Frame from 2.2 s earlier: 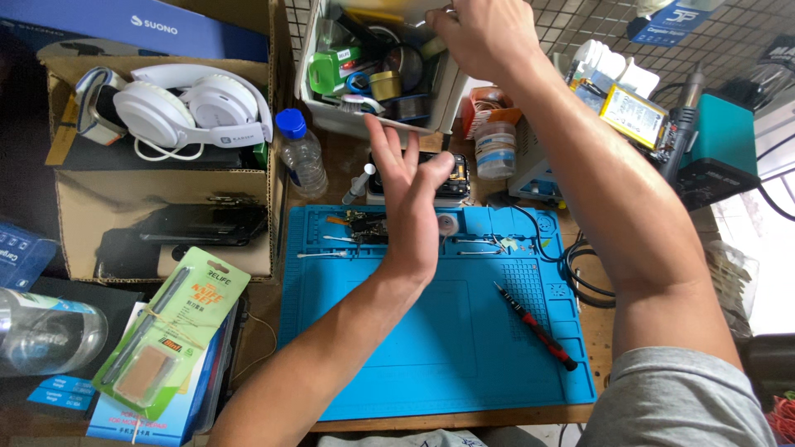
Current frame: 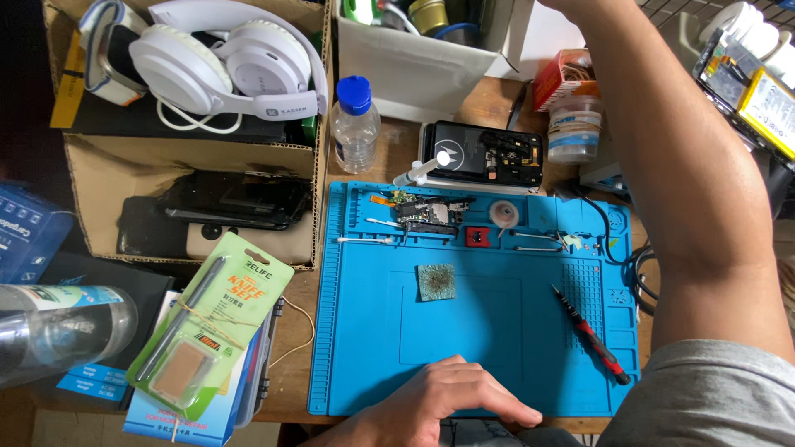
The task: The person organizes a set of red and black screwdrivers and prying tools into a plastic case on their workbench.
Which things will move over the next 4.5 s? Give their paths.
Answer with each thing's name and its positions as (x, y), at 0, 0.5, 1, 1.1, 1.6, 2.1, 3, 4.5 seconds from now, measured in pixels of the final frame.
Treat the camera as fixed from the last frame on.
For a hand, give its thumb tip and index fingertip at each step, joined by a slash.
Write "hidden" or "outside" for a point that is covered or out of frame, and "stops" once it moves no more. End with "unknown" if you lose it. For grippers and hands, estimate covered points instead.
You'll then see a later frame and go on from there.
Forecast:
red and black screwdriver: (591, 337) (591, 337) (591, 337) (591, 337) (591, 337) (591, 337) (598, 328) (544, 374)
small green square cloth: (436, 282) (436, 282) (436, 282) (436, 282) (436, 282) (436, 282) (457, 311) (382, 320)
left hand: outside/(532, 413) outside/(535, 426) outside/(541, 436) outside/(541, 436) outside (465, 415)/(479, 399) (440, 306)/(445, 281) (480, 359)/(470, 353)

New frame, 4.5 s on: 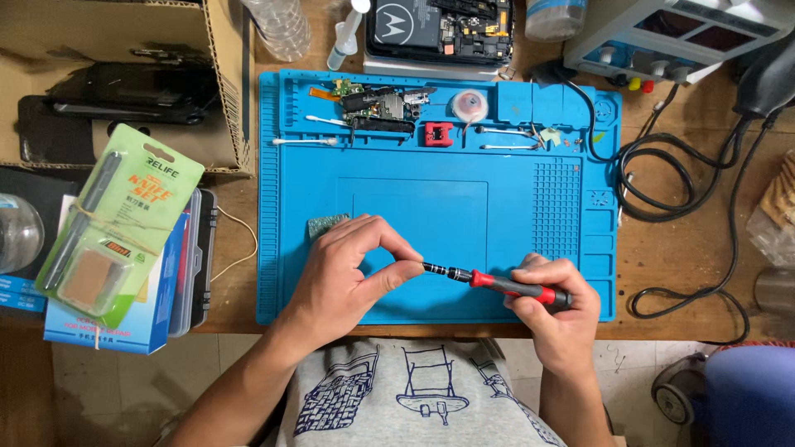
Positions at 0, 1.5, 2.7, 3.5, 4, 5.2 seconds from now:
red and black screwdriver: (494, 283) (463, 205) (463, 205) (463, 205) (463, 205) (589, 235)
green knife set pack banded to a blue box: (119, 236) (193, 248) (315, 265) (168, 175) (165, 221) (165, 221)
plastic tool case with clear lids: (195, 263) (195, 263) (106, 297) (21, 347) (100, 314) (437, 271)
left hand: (421, 268)/(414, 263) (214, 336)/(143, 336) (138, 365)/(85, 367) (123, 443)/outside (164, 425)/(59, 422) (421, 330)/(395, 311)
right hand: (516, 301)/(516, 281) (210, 306)/(215, 265) (329, 312)/(331, 277) (205, 282)/(201, 245) (275, 290)/(264, 265) (563, 246)/(573, 229)

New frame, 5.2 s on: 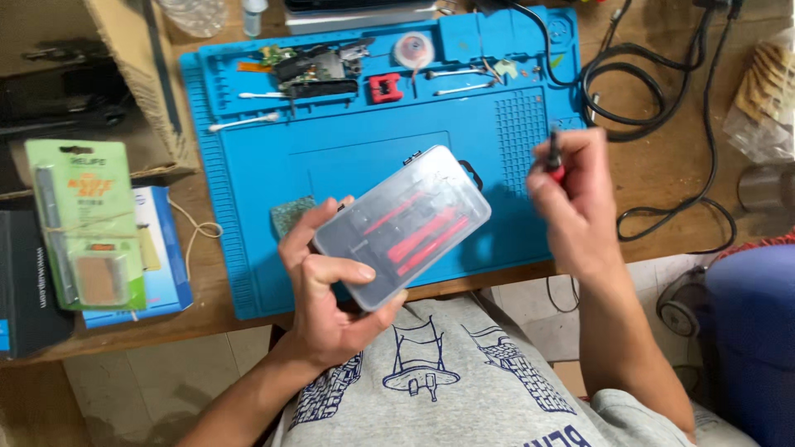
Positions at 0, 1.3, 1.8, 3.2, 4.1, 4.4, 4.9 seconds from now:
red and black screwdriver: (555, 161) (493, 206) (511, 197) (422, 229) (398, 215) stops
plastic tool case with clear lids: (401, 227) (417, 216) stops
left hand: (395, 290)/(362, 276) (416, 301)/(423, 288) (423, 296)/(406, 259) (392, 284)/(415, 275) (428, 293)/(430, 248) (423, 288)/(408, 245) (420, 284)/(403, 245)
right hand: (529, 177)/(537, 157) (454, 234)/(462, 207) (467, 234)/(473, 204) (488, 167)/(458, 169) (416, 222)/(411, 208) (396, 212)/(393, 195) (395, 216)/(395, 195)

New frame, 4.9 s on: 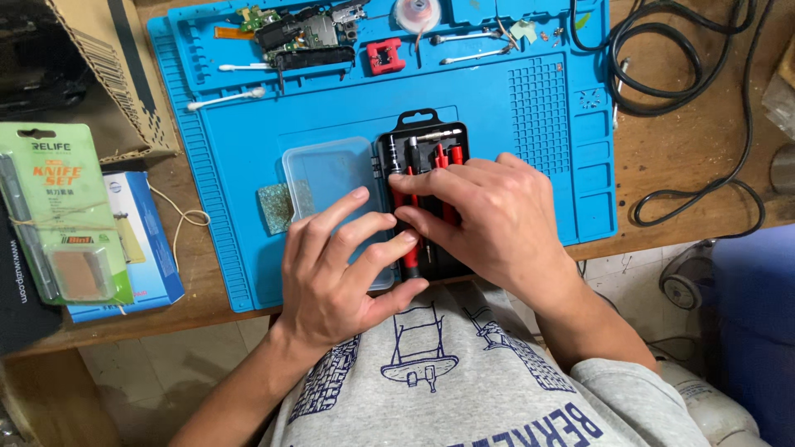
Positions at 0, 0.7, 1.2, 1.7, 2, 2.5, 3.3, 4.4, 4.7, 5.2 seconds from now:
left hand: (428, 282)/(410, 237) (326, 287)/(349, 232) (437, 290)/(439, 242) (444, 277)/(458, 229) (446, 280)/(437, 214) (362, 322)/(292, 265) (417, 287)/(430, 266) (305, 343)/(243, 221) (313, 342)/(243, 236) (437, 312)/(441, 269)
right hand: (401, 204)/(400, 181) (477, 191)/(476, 162) (498, 197)/(477, 177) (478, 197)/(476, 180) (489, 212)/(478, 184) (468, 277)/(442, 256) (509, 207)/(488, 221) (433, 310)/(411, 280) (501, 233)/(487, 221) (486, 214)/(480, 203)

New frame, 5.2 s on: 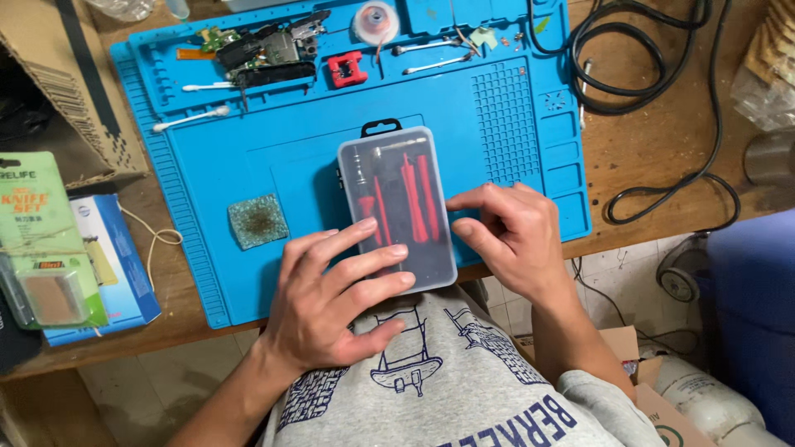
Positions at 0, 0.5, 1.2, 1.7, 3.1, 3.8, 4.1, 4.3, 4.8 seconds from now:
plastic tool case with clear lids: (397, 211) (397, 211) (378, 208) (327, 204) (397, 219) (409, 217) (410, 219) (383, 219) (396, 214)
left hand: (407, 321)/(410, 278) (423, 284)/(402, 235) (430, 277)/(440, 221) (219, 283)/(248, 207) (394, 315)/(332, 228) (397, 317)/(336, 226) (389, 323)/(331, 219) (356, 361)/(273, 271) (405, 273)/(384, 257)
right hand: (454, 222)/(452, 210) (463, 204)/(461, 183) (470, 213)/(441, 197) (379, 247)/(378, 228) (428, 205)/(459, 224) (435, 205)/(471, 220) (448, 213)/(462, 216) (423, 284)/(389, 234) (559, 221)/(441, 130)

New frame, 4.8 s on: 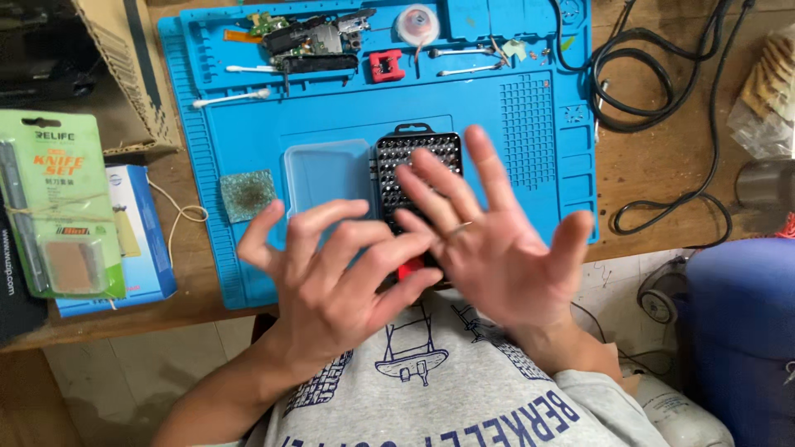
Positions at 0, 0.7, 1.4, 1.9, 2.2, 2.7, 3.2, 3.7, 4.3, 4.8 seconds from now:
red square magnetizer block: (386, 66) (386, 66) (386, 66) (386, 66) (386, 66) (386, 66) (383, 70) (381, 71) (432, 87) (449, 269)
left hand: (434, 260)/(413, 245) (428, 216)/(404, 224) (416, 208)/(408, 209) (417, 210)/(413, 208) (422, 227)/(425, 207) (421, 237)/(420, 205) (397, 223)/(398, 209) (400, 221)/(400, 212) (398, 214)/(398, 204) (401, 206)/(398, 196)
right hand: (587, 216)/(472, 130) (499, 370)/(427, 181) (528, 186)/(507, 166) (520, 183)/(500, 167) (514, 183)/(496, 166) (487, 180)/(479, 162) (402, 90)/(393, 48) (397, 84)/(400, 51) (442, 114)/(452, 77) (458, 277)/(461, 257)

